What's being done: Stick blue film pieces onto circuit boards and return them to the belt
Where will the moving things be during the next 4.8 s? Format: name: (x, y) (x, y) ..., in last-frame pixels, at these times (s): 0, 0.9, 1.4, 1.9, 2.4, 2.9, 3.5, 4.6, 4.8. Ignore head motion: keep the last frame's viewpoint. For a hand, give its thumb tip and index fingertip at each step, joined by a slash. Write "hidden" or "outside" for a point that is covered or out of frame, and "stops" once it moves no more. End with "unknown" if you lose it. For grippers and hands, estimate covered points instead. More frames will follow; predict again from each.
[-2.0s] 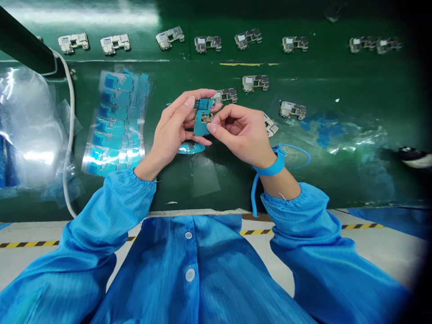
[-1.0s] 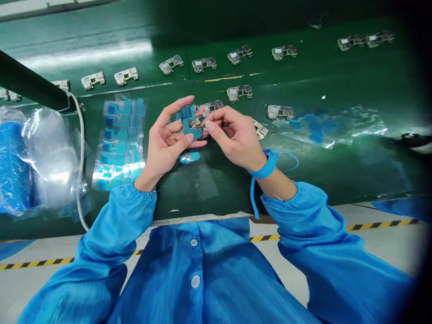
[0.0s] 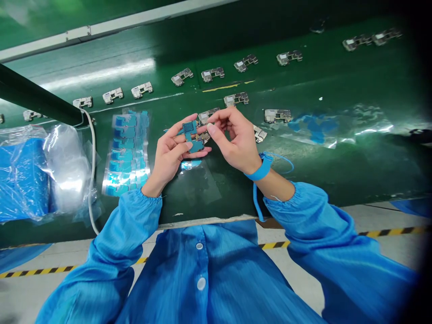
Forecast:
circuit board with metal shields: (194, 137) (196, 141) (196, 144) (196, 147) (192, 139) (185, 136) (183, 132) (194, 138) (194, 138)
blue film piece: (193, 137) (195, 143) (196, 146) (197, 149) (206, 140) (200, 134) (205, 124) (195, 138) (194, 138)
left hand: (196, 142)/(195, 117) (193, 129)/(201, 121) unknown
right hand: (208, 128)/(209, 126) (200, 137)/(200, 130) unknown

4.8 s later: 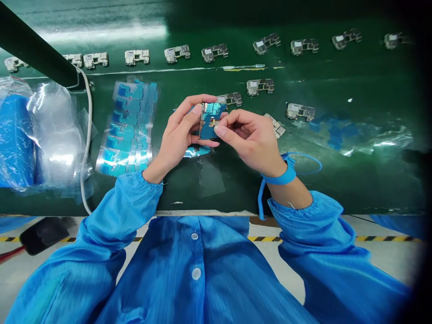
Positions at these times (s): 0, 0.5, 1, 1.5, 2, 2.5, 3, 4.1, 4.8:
blue film piece: (212, 121) (211, 119) (211, 119) (211, 119) (212, 119) (212, 120) (211, 120) (209, 121) (205, 114)
left hand: (203, 105)/(215, 100) (207, 106)/(217, 102) (206, 107)/(217, 103) (205, 107)/(216, 103) (211, 107)/(217, 104) (210, 108)/(216, 104) (207, 108)/(217, 104) (219, 116)/(216, 101) (225, 131)/(209, 91)
right hand: (213, 131)/(218, 135) (213, 131)/(219, 134) (213, 130)/(220, 135) (213, 130)/(219, 134) (213, 131)/(220, 135) (214, 130)/(221, 136) (213, 130)/(221, 136) (214, 129)/(220, 134) (226, 118)/(224, 129)

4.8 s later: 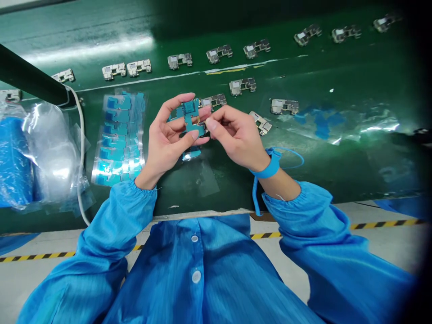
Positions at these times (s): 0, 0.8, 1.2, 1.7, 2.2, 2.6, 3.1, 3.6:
circuit board with metal shields: (194, 119) (189, 129) (188, 129) (187, 128) (188, 127) (194, 118) (195, 113) (207, 28)
blue film piece: (192, 119) (189, 129) (187, 129) (186, 128) (187, 127) (193, 118) (193, 112) (207, 28)
left hand: (206, 134)/(190, 98) (202, 122)/(192, 119) (191, 111)/(190, 123) (197, 119)/(193, 119) (198, 118)/(195, 117) (206, 125)/(188, 92) (202, 119)/(188, 92) (184, 115)/(187, 106)
right hand: (205, 123)/(209, 131) (194, 138)/(205, 142) (194, 138)/(199, 143) (197, 135)/(201, 143) (193, 134)/(202, 142) (201, 123)/(204, 135) (203, 117)/(208, 130) (213, 51)/(230, 50)

